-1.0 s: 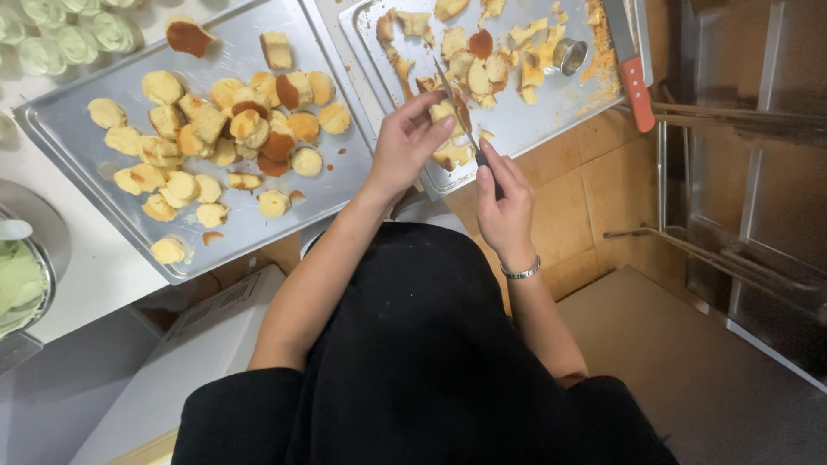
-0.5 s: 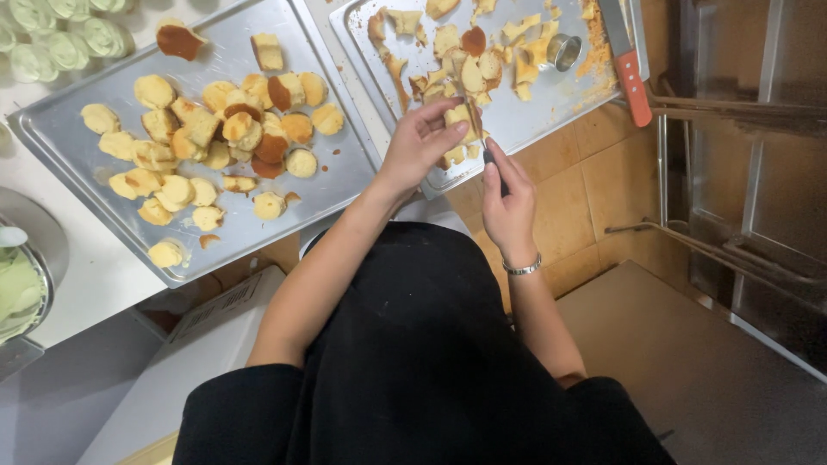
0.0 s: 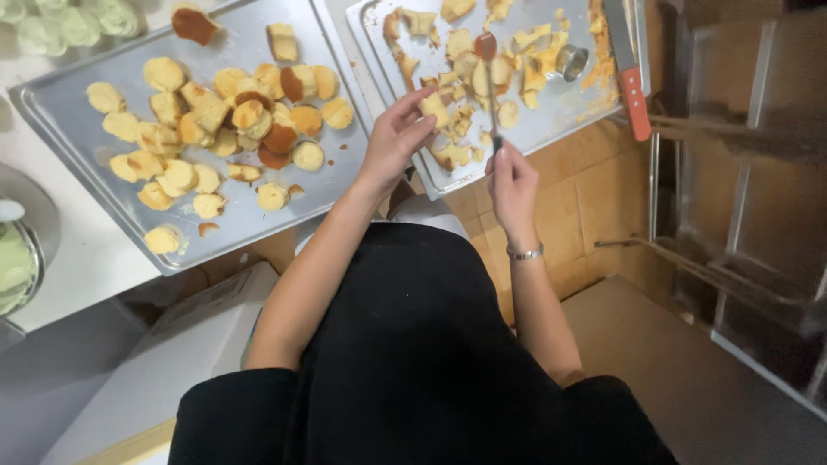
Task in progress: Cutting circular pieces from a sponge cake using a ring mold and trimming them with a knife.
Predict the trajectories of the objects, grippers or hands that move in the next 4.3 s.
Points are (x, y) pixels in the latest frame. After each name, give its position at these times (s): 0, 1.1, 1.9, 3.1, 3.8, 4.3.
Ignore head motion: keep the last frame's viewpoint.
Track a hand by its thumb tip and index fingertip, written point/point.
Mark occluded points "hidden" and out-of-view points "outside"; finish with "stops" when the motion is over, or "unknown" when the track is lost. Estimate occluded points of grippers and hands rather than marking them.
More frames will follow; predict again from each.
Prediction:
black-handled small knife: (494, 119) (120, 214) (85, 202) (249, 142) (427, 157) (480, 142)
round sponge cake piece: (434, 110) (111, 197) (75, 199) hidden hidden hidden
round sponge cake piece: (251, 118) (251, 118) (251, 118) (232, 111) (412, 99) (463, 122)
left hand: (434, 118)/(437, 90) (116, 208)/(98, 184) (72, 209)/(68, 183) (180, 144)/(144, 107) (395, 121)/(397, 82) (469, 144)/(467, 106)
right hand: (506, 152)/(492, 142) (144, 229)/(132, 211) (119, 221)/(117, 207) (275, 178)/(269, 163) (443, 198)/(447, 170) (489, 183)/(492, 155)

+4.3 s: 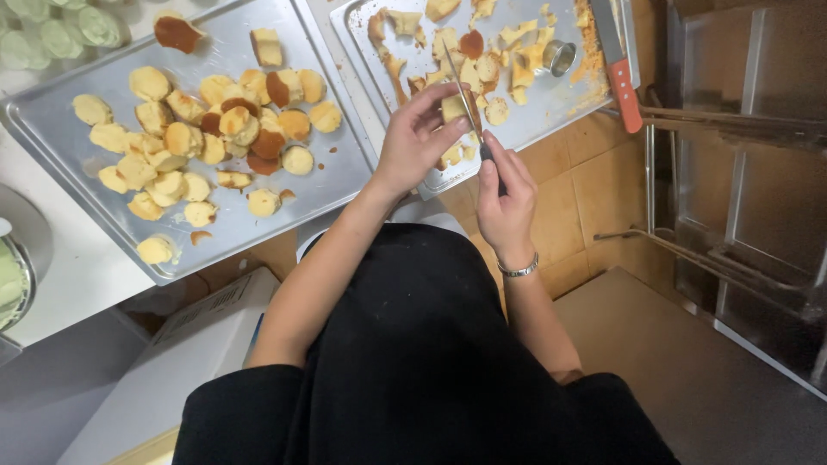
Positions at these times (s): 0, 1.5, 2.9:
black-handled small knife: (474, 123) (502, 109) (168, 202)
round sponge cake piece: (456, 110) (472, 97) (187, 162)
left hand: (463, 125)/(459, 87) (477, 111)/(480, 82) (136, 196)/(120, 168)
right hand: (485, 164)/(486, 135) (507, 146)/(506, 128) (187, 216)/(172, 198)

